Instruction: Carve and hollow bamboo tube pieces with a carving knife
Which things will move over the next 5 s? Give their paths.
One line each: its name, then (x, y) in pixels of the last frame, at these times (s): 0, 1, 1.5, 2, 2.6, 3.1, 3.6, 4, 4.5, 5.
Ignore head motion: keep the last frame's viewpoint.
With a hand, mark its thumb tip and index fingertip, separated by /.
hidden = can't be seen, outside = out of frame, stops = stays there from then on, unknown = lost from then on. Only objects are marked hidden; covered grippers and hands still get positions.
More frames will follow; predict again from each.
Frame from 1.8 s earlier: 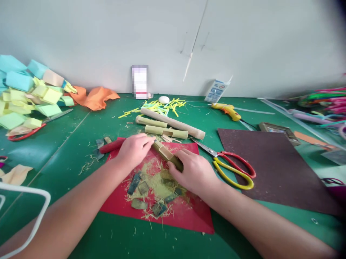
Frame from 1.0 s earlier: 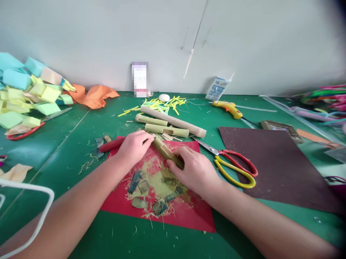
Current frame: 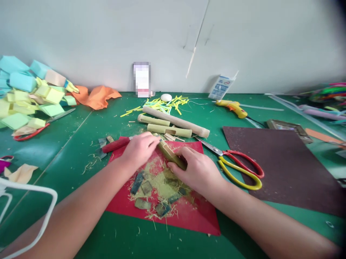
small dark blue sandpaper piece: (161, 141) (154, 134) (150, 130) stops
left hand: (158, 141)/(161, 141) (143, 130)/(147, 128) (152, 140)/(153, 138) (152, 140)/(153, 138) (152, 139)/(154, 138) (153, 141)/(155, 141) (156, 141)/(157, 144) (149, 135)/(150, 136) (154, 137)/(156, 141) (150, 139)/(153, 138)

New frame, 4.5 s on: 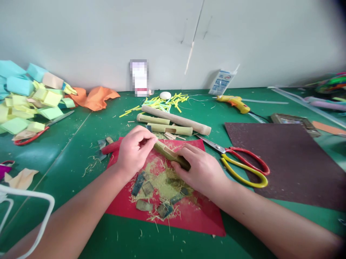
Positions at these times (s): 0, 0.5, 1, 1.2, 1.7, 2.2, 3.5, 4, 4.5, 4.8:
left hand: (154, 137)/(155, 141) (150, 138)/(153, 138) (148, 139)/(150, 140) (150, 138)/(151, 141) (153, 139)/(154, 142) (146, 134)/(148, 129) (150, 140)/(152, 138) (151, 139)/(152, 143) (141, 132)/(144, 122) (145, 134)/(148, 120)

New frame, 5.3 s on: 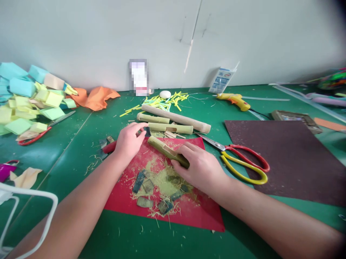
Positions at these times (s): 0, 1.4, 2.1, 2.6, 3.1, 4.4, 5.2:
small dark blue sandpaper piece: (148, 132) (164, 146) (161, 145) (164, 148) (163, 147) (156, 140) (149, 132)
left hand: (144, 132)/(148, 126) (158, 146)/(162, 144) (158, 144)/(159, 148) (158, 144)/(159, 147) (158, 144)/(161, 146) (153, 143)/(156, 140) (146, 131)/(147, 130)

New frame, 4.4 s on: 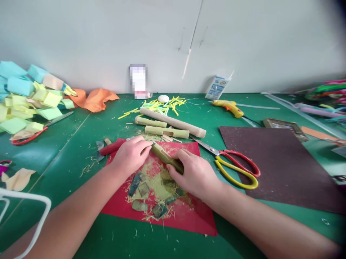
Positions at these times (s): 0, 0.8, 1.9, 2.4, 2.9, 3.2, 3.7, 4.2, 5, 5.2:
small dark blue sandpaper piece: (153, 144) (145, 136) (154, 143) (151, 140) (152, 140) (152, 140) (153, 140) hidden hidden hidden
left hand: (150, 146)/(153, 143) (144, 134)/(145, 133) (155, 147)/(158, 150) (156, 148)/(159, 150) (160, 153)/(165, 153) (152, 145)/(156, 144) (152, 143)/(156, 142) (157, 147)/(160, 147) stops

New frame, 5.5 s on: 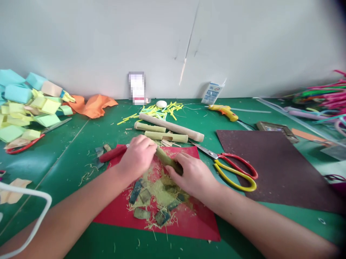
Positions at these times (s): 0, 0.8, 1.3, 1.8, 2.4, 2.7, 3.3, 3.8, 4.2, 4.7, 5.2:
green bamboo tube with a carved slot: (167, 159) (166, 159) (166, 160) (167, 163) (166, 161) (166, 161) (166, 161) (168, 164) (170, 167) (166, 163) (168, 165)
left hand: (160, 155)/(163, 155) (158, 153)/(161, 155) (159, 154)/(161, 156) (159, 155)/(161, 157) (158, 155)/(160, 156) (158, 154)/(160, 156) (160, 157)/(163, 158) (159, 155)/(161, 158) (162, 161)/(165, 163) (160, 157)/(162, 159) (160, 158)/(163, 160)

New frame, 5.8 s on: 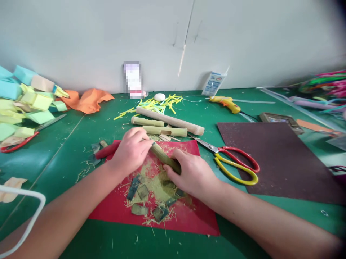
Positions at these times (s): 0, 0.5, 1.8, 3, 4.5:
small dark blue sandpaper piece: (154, 144) hidden hidden (146, 133) hidden
left hand: (156, 150)/(159, 153) (156, 150)/(157, 153) (151, 145)/(156, 144) (145, 132)/(147, 131) (151, 145)/(153, 148)

